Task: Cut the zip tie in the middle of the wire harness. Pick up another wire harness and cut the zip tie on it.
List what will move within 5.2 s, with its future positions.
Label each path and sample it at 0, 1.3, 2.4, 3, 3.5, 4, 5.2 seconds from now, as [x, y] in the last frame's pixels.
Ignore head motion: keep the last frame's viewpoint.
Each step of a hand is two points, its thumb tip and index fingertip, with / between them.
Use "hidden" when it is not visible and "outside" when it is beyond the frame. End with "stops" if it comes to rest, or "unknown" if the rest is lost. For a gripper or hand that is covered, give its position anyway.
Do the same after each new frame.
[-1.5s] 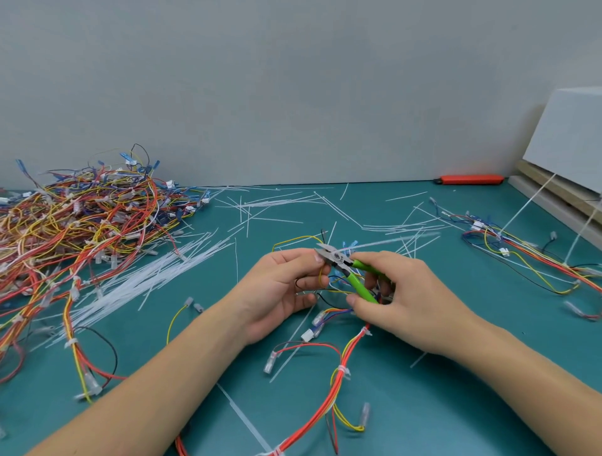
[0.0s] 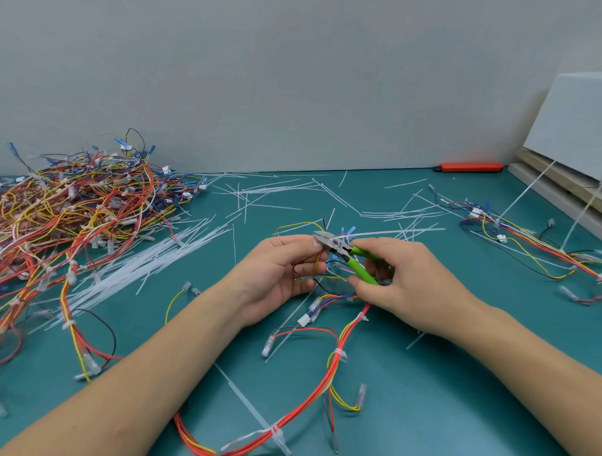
green-handled cutters: [350, 260] [350, 257] [350, 258] [350, 255] [352, 250] [402, 229] [414, 238]
red and yellow wire harness: [338, 355] [338, 351] [339, 352] [338, 352] [338, 356] [337, 347] [210, 122]
left hand: [325, 248]/[329, 250] [323, 246]/[328, 248] [323, 246]/[330, 248] [322, 245]/[328, 245] [321, 240]/[327, 244] [336, 247]/[317, 267] outside
right hand: [351, 281]/[342, 256] [350, 278]/[346, 259] [349, 279]/[349, 263] [349, 283]/[341, 243] [349, 271]/[355, 264] [386, 239]/[396, 243] [406, 253]/[419, 249]

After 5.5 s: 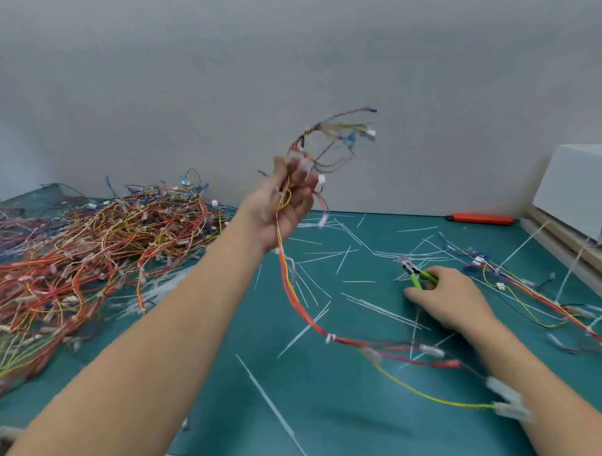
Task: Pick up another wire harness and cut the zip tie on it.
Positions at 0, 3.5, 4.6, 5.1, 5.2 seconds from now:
green-handled cutters: [417, 276] [506, 201] [389, 272] [359, 308] [361, 302]
red and yellow wire harness: [536, 293] [527, 270] [317, 286] [310, 277] [311, 274]
left hand: [282, 155]/[300, 160] [277, 248]/[270, 256] [327, 251]/[334, 249] [304, 239]/[287, 228] [303, 237]/[296, 233]
right hand: [408, 290]/[422, 290] [483, 227]/[486, 218] [371, 290]/[377, 290] [339, 339]/[352, 322] [339, 333]/[353, 317]

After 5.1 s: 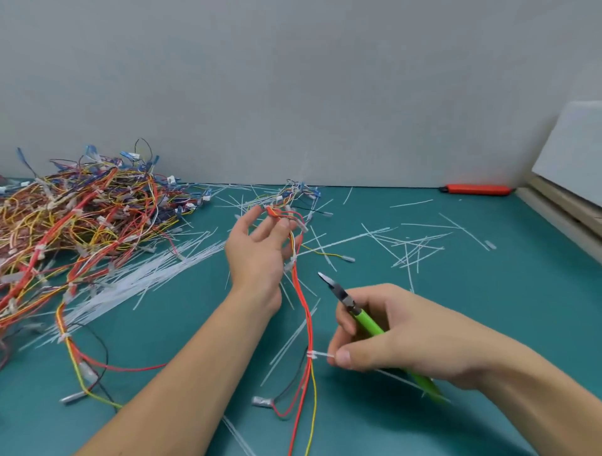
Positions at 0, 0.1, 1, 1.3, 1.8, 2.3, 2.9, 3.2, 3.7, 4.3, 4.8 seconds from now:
green-handled cutters: [363, 318] [366, 309] [413, 269] [420, 270] [412, 245] [369, 269] [370, 267] [371, 266] [412, 241] [411, 248] [419, 257]
red and yellow wire harness: [295, 273] [296, 268] [289, 253] [263, 250] [251, 233] [264, 230] [273, 227] [277, 229] [279, 231] [305, 245] [305, 246]
left hand: [285, 224]/[263, 210] [284, 221]/[274, 216] [364, 268]/[369, 274] [336, 238]/[342, 241] [319, 231]/[325, 224] [331, 235]/[340, 242] [343, 242]/[349, 239] [344, 242]/[352, 238] [343, 242]/[351, 247] [366, 275]/[373, 275] [362, 275]/[368, 279]
right hand: [339, 362]/[355, 337] [339, 352]/[356, 330] [375, 260]/[386, 253] [403, 238]/[397, 266] [405, 253]/[377, 227] [362, 298]/[353, 283] [362, 294]/[353, 277] [369, 291]/[365, 286] [395, 251]/[385, 247] [372, 265]/[384, 248] [386, 259]/[399, 248]

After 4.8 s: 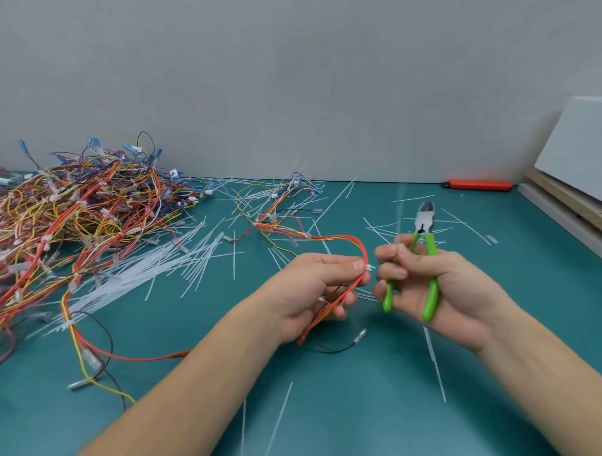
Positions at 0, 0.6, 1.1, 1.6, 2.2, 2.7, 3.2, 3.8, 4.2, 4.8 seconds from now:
green-handled cutters: [421, 249] [381, 264] [382, 259] [384, 256] [405, 254] [411, 250] [392, 266] [377, 262] [382, 267] [375, 261]
red and yellow wire harness: [309, 238] [288, 228] [289, 223] [288, 224] [331, 261] [350, 249] [336, 255] [346, 256] [350, 257] [334, 243]
left hand: [365, 268]/[371, 271] [349, 247]/[358, 252] [348, 237]/[356, 244] [346, 237]/[355, 244] [377, 311]/[382, 324] [358, 242]/[357, 269] [336, 247]/[339, 246] [349, 254]/[354, 254] [352, 255]/[359, 253] [335, 239]/[343, 234]
right hand: [389, 251]/[402, 240] [359, 272]/[369, 276] [368, 266]/[374, 267] [369, 261]/[380, 277] [375, 267]/[374, 263] [374, 268]/[383, 253] [391, 254]/[352, 272] [384, 254]/[374, 263] [368, 296]/[360, 278] [380, 285]/[362, 249]

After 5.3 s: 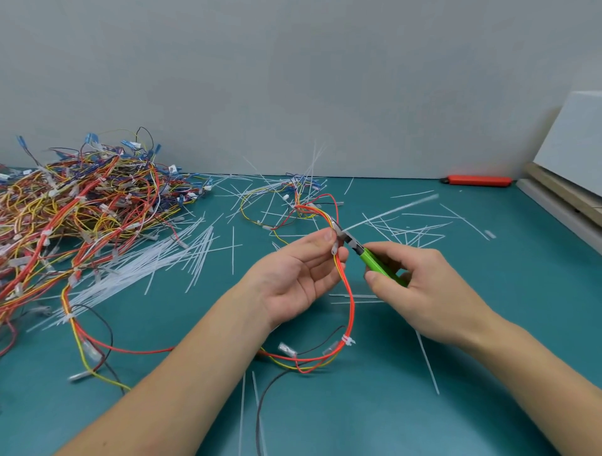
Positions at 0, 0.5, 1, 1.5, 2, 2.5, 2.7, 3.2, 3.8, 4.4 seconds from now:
green-handled cutters: [371, 259] [424, 225] [400, 246] [386, 253] [391, 246] [370, 262] [371, 262] [373, 265] [424, 233] [382, 255]
red and yellow wire harness: [336, 243] [349, 262] [376, 312] [372, 331] [360, 312] [350, 324] [351, 323] [355, 328] [363, 338] [396, 361]
left hand: [338, 239]/[347, 234] [354, 256]/[362, 250] [374, 300]/[376, 304] [347, 248]/[352, 242] [329, 233]/[335, 232] [334, 234]/[340, 230] [333, 234]/[338, 229] [337, 240]/[341, 236] [349, 249]/[348, 246] [351, 239]/[356, 261]
right hand: [369, 275]/[357, 265] [407, 229]/[398, 223] [369, 272]/[377, 246] [363, 288]/[358, 260] [370, 262]/[377, 247] [357, 278]/[364, 270] [358, 277]/[366, 272] [360, 277]/[367, 276] [401, 225]/[400, 235] [357, 286]/[360, 260]

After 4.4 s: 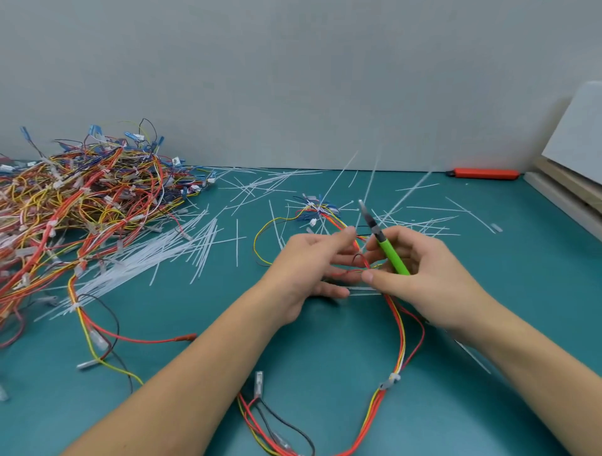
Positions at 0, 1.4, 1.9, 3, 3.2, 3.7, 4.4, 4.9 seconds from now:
green-handled cutters: [388, 247] [383, 256] [382, 256] [401, 239] [385, 255] [377, 265] [400, 235] [397, 244]
red and yellow wire harness: [401, 353] [380, 337] [381, 339] [393, 345] [394, 350] [387, 359] [390, 360] [405, 372]
left hand: [357, 231]/[361, 253] [341, 236]/[351, 232] [342, 237]/[347, 231] [337, 232]/[342, 232] [332, 221]/[341, 232] [328, 224]/[342, 235] [325, 226]/[330, 229] [341, 230]/[343, 233]
right hand: [362, 278]/[365, 252] [372, 271]/[373, 270] [368, 268]/[371, 269] [384, 250]/[385, 252] [368, 270]/[368, 267] [366, 285]/[360, 276] [386, 253]/[376, 238] [383, 258]/[377, 247]

